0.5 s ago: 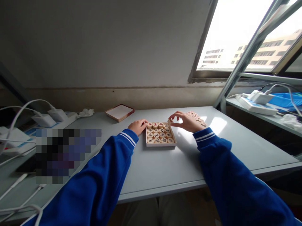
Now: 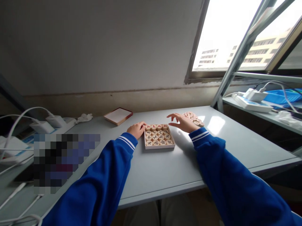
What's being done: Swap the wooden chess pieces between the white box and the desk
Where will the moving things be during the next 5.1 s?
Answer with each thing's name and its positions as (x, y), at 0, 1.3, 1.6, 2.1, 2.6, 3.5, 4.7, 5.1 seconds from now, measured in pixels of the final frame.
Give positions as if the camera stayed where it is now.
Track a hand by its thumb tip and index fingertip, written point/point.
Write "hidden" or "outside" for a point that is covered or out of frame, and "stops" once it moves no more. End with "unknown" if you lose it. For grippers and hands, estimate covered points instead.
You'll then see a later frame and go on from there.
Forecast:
round wooden chess piece: hidden (191, 120) (190, 120) (150, 123) (149, 126) stops
round wooden chess piece: hidden hidden hidden hidden hidden (176, 118) (155, 126) (154, 126)
left hand: (145, 125)/(146, 126) (146, 130)/(143, 137) (145, 127)/(145, 133) (145, 122)/(144, 131) (148, 125)/(146, 131) (149, 126)/(146, 133) stops
right hand: (170, 123)/(168, 117) (193, 120)/(191, 119) (189, 120)/(190, 120) (150, 127)/(149, 124) (184, 116)/(182, 114) (177, 118)/(177, 117) (156, 128)/(158, 127) (180, 116)/(179, 113)

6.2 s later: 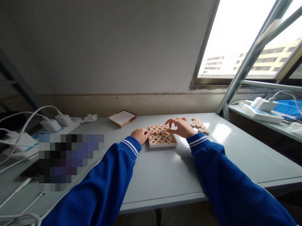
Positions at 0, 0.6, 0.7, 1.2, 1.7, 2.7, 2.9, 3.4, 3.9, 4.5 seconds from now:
round wooden chess piece: hidden (177, 124) (172, 130) (169, 131) stops
round wooden chess piece: hidden hidden hidden hidden hidden hidden hidden (194, 126) (178, 121) (160, 134)
right hand: (167, 129)/(167, 125) (177, 126)/(177, 124) (173, 130)/(172, 128) (168, 132)/(170, 131) (181, 121)/(180, 121) (153, 136)/(151, 131) (166, 127)/(162, 124) (195, 128)/(192, 125) (178, 122)/(178, 120) (161, 136)/(159, 133)

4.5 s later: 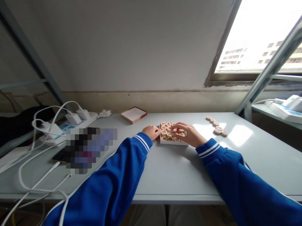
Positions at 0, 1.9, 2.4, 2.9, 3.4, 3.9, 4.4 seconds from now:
round wooden chess piece: (218, 132) (217, 131) (188, 129) (177, 132) stops
left hand: (161, 130)/(158, 137) (148, 128)/(155, 117) (143, 118)/(140, 124) (142, 120)/(140, 124) (146, 121)/(142, 125) (147, 123)/(143, 125) (147, 126)/(144, 126)
right hand: (173, 133)/(171, 131) (214, 131)/(215, 131) (188, 130)/(188, 128) (178, 134)/(176, 128) (202, 128)/(193, 113) (202, 127)/(203, 131) (199, 128)/(201, 133)

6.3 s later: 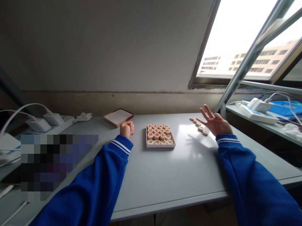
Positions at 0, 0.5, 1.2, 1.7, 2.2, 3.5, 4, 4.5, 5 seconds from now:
round wooden chess piece: (205, 132) (205, 132) (205, 132) (203, 131) (192, 131) (169, 134) stops
left hand: (133, 129)/(129, 129) (135, 129)/(131, 129) (135, 131)/(132, 130) (135, 132)/(137, 133) (140, 128)/(141, 133) (136, 126)/(130, 128) (137, 126)/(132, 129) (139, 127)/(137, 129) (151, 127)/(138, 114)
right hand: (213, 113)/(210, 120) (213, 114)/(213, 120) (208, 116)/(212, 122) (199, 133)/(203, 129) (189, 132)/(191, 131) (203, 117)/(208, 125) (199, 119)/(200, 125) (198, 119)/(199, 125) (195, 125)/(200, 125)

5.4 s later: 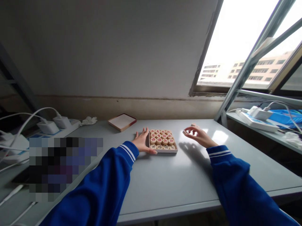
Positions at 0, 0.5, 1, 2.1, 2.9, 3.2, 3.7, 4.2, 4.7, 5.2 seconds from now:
round wooden chess piece: (185, 132) (155, 144) stops
round wooden chess piece: (199, 131) (199, 131) (199, 128) (161, 143) stops
round wooden chess piece: (196, 128) (196, 128) (196, 128) (196, 128) (190, 134) (168, 143) (167, 144) stops
round wooden chess piece: (192, 126) (192, 126) (192, 126) (192, 126) (192, 126) (192, 126) (192, 126) (191, 126) (175, 142) (173, 144)
right hand: (185, 134)/(185, 133) (155, 147)/(154, 143) (195, 128)/(196, 123) (163, 146)/(161, 141) (189, 132)/(187, 130) (171, 145)/(167, 141) (169, 147)/(167, 146) (189, 126)/(187, 121) (176, 143)/(174, 139) (174, 147)/(171, 143)

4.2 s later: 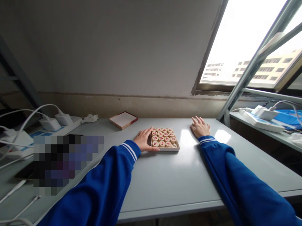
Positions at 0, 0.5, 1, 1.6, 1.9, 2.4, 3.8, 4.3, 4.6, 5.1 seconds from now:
printed cardboard box lid: (123, 120) (123, 120) (123, 120) (127, 119) (177, 116) (163, 138) (161, 132) (161, 132) (161, 132) (162, 130)
round wooden chess piece: (193, 125) (176, 140) (174, 143) (177, 144) (177, 144) hidden hidden hidden hidden hidden
left hand: (159, 150)/(152, 127) (159, 150)/(153, 127) (158, 151)/(153, 126) (128, 126)/(129, 126) (156, 118)/(157, 119) (153, 134)/(152, 128) (142, 120)/(140, 117) (142, 120)/(141, 117) (148, 124)/(143, 120) (157, 129)/(149, 119)
right hand: (191, 125)/(189, 119) (178, 142)/(176, 138) (176, 146)/(173, 142) (181, 135)/(178, 137) (193, 129)/(195, 113) (174, 133)/(169, 126) unknown

